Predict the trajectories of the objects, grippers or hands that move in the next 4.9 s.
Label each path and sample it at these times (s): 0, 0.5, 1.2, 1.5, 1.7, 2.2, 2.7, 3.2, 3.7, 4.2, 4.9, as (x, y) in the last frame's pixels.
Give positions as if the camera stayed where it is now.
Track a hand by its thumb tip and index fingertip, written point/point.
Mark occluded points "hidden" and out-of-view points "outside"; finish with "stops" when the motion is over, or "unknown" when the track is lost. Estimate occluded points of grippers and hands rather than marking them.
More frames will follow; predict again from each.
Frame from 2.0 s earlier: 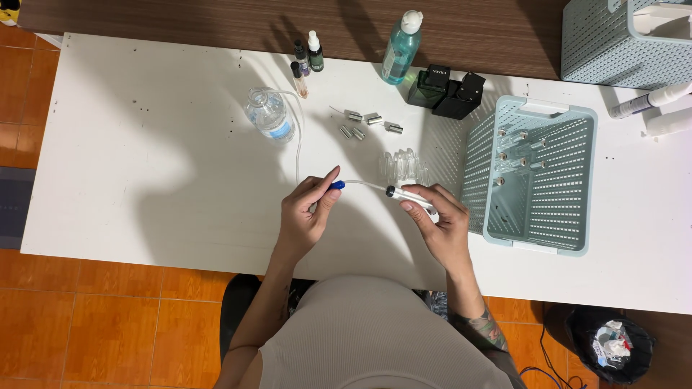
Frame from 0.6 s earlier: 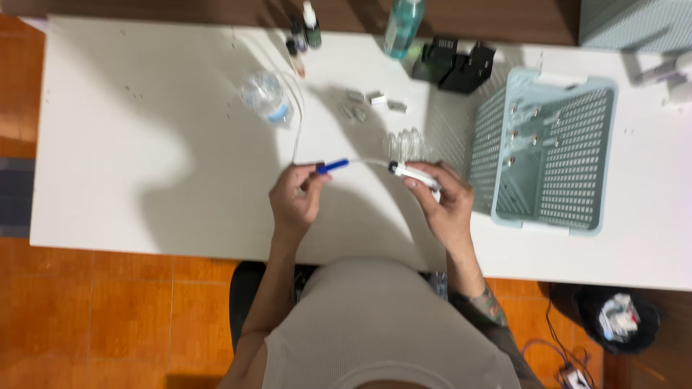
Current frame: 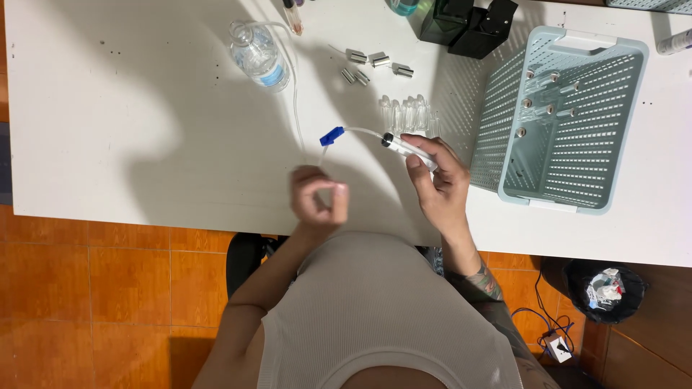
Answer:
clear plastic syringe: (411, 151) (393, 160) (388, 199) (370, 196) (363, 195) (372, 183) (369, 183) (369, 176) (371, 174) (370, 157) (398, 167)
clear tube with blue clamp: (332, 136) (316, 126) (321, 146) (304, 144) (295, 144) (305, 133) (304, 134) (300, 129) (302, 129) (302, 109) (330, 125)
left hand: (343, 178)/(332, 174) (381, 154)/(403, 137) (364, 194)/(401, 182) (345, 194)/(381, 191) (336, 192)/(372, 190) (348, 180)/(383, 179) (346, 179)/(381, 175) (344, 175)/(380, 171) (344, 170)/(382, 167) (346, 149)/(383, 144) (374, 162)/(407, 159)
right hand: (407, 155)/(404, 139) (401, 174)/(421, 152) (399, 217)/(390, 216) (386, 220)/(382, 221) (379, 218)/(377, 220) (386, 207)/(384, 211) (383, 205)/(383, 211) (385, 199)/(385, 208) (386, 196)/(387, 206) (384, 180)/(382, 189) (413, 189)/(412, 192)

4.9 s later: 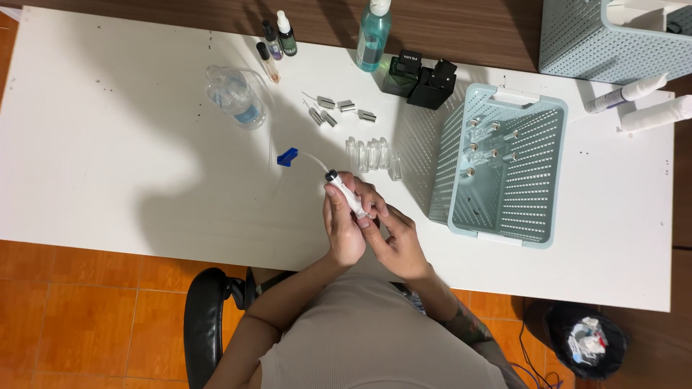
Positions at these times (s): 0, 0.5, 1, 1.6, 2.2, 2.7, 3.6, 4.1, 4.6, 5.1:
clear plastic syringe: (349, 197) (335, 193) (321, 185) (318, 194) (314, 210) (318, 205) stops
clear tube with blue clamp: (288, 157) (276, 144) (262, 134) (260, 141) (251, 164) (254, 159) (251, 148) stops
left hand: (326, 190)/(357, 189) (310, 179)/(339, 178) (294, 164)/(322, 165) (290, 176)/(319, 177) (286, 195)/(315, 192) (288, 187)/(315, 186) (282, 176)/(308, 176) stops
right hand: (364, 218)/(364, 222) (352, 215)/(352, 227) (339, 207)/(337, 214) (336, 222)/(337, 229) (333, 233)/(337, 242) (336, 230)/(338, 239) (340, 233)/(342, 243) stops

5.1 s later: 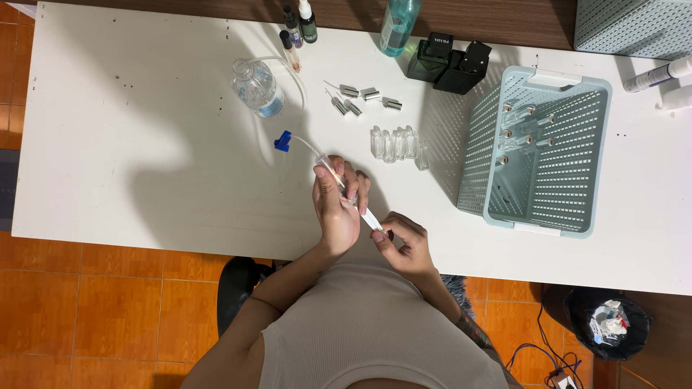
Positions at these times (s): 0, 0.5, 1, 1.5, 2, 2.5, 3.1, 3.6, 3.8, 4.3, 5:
clear plastic syringe: (351, 198) (376, 185) (378, 177) (330, 185) (338, 184) (342, 185) (347, 191) (351, 197) (349, 199) (347, 197) (349, 185)
clear tube with blue clamp: (282, 142) (294, 141) (299, 148) (277, 120) (282, 118) (285, 118) (287, 123) (293, 128) (290, 131) (285, 129) (283, 118)
left hand: (316, 171)/(343, 171) (337, 171)/(365, 144) (340, 169)/(353, 146) (301, 169)/(330, 157) (314, 170)/(337, 162) (316, 170)/(339, 165) (321, 176)/(344, 171) (327, 181)/(350, 175) (324, 185)/(347, 179) (319, 182)/(344, 176) (317, 171)/(344, 164)
right hand: (375, 231)/(374, 238) (419, 217)/(402, 220) (451, 213)/(425, 204) (361, 231)/(353, 234) (369, 229)/(356, 231) (374, 229)/(360, 231) (378, 231)/(364, 235) (385, 238)/(368, 239) (384, 240)/(367, 242) (380, 237)/(365, 241) (385, 223)/(372, 228)

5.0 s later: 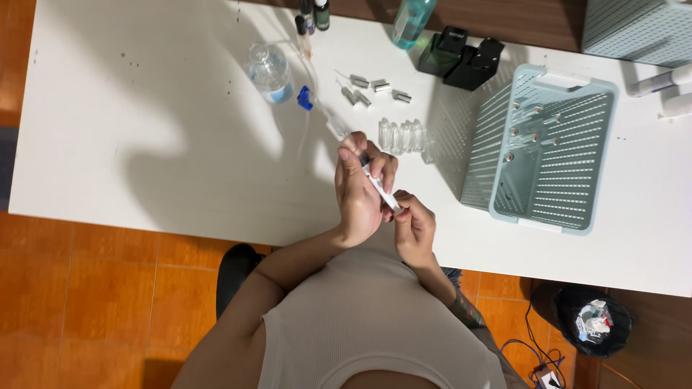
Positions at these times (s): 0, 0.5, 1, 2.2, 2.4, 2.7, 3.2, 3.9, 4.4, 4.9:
clear tube with blue clamp: (305, 98) (303, 96) (312, 96) (324, 101) (323, 103) (325, 104) (326, 107) (324, 107) (318, 104) (315, 103)
left hand: (338, 153)/(364, 148) (338, 156)/(365, 152) (346, 159)/(375, 159) (358, 165)/(385, 166) (360, 168)/(386, 168) (361, 171)/(387, 171) (361, 174)/(387, 172) (359, 170)/(381, 172) (351, 165)/(375, 167) (347, 161)/(371, 163)
right hand: (401, 209)/(385, 214) (397, 211)/(382, 213) (396, 210)/(384, 215) (394, 199)/(380, 204) (393, 199)/(380, 202) (393, 198)/(380, 203) (393, 197)/(383, 207) (385, 195)/(378, 206) (383, 202)/(376, 209) (384, 206)/(378, 214)

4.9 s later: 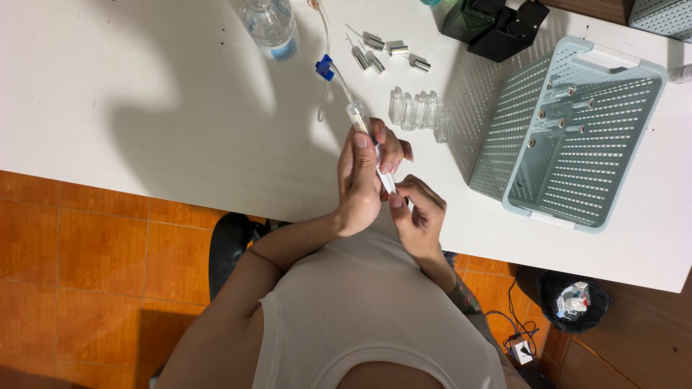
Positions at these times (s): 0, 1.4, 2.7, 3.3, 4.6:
clear plastic syringe: (373, 151) (441, 163) (514, 136) (423, 133) (414, 154)
clear tube with blue clamp: (324, 68) (366, 100) (388, 171) (372, 135) (386, 142)
left hand: (358, 142)/(385, 145) (412, 146)/(420, 128) (423, 175)/(427, 177) (356, 93)/(374, 102) (378, 118)/(384, 117)
right hand: (393, 192)/(384, 199) (411, 178)/(443, 137) (512, 158)/(483, 142) (398, 142)/(398, 126) (391, 158)/(387, 147)

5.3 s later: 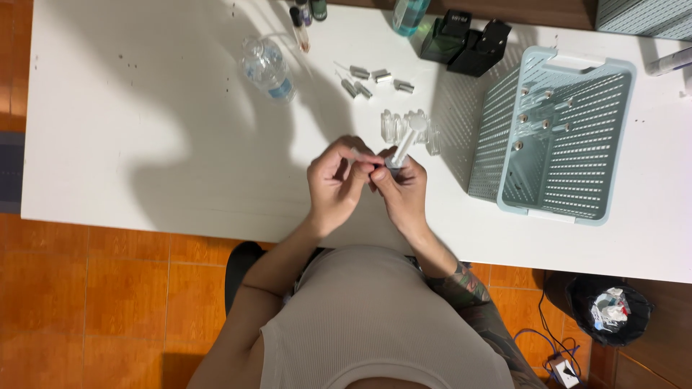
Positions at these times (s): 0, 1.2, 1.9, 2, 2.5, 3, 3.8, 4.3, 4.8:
clear plastic syringe: (397, 160) (543, 208) (541, 203) (550, 213) (514, 215) (479, 210) (488, 188) (463, 186) (467, 167)
clear tube with blue clamp: (373, 165) (330, 196) stops
small clear glass vial: (387, 125) (387, 125) (387, 125) (387, 125) (393, 125) (373, 137) (381, 148) (389, 162) (397, 160)
left hand: (372, 158)/(375, 161) (430, 242)/(472, 228) (421, 197)/(434, 208) (407, 192)/(414, 207) (386, 127)/(396, 115) (377, 143)/(381, 129) (384, 154)/(391, 135) (390, 168)/(397, 153) (400, 168)/(405, 151)
right hand: (374, 169)/(377, 171) (525, 207)/(537, 191) (526, 210)/(544, 190) (530, 215)/(556, 197) (491, 308)/(521, 198) (467, 296)/(480, 195) (574, 261)/(481, 171) (554, 219)/(453, 175) (567, 184)/(458, 158)

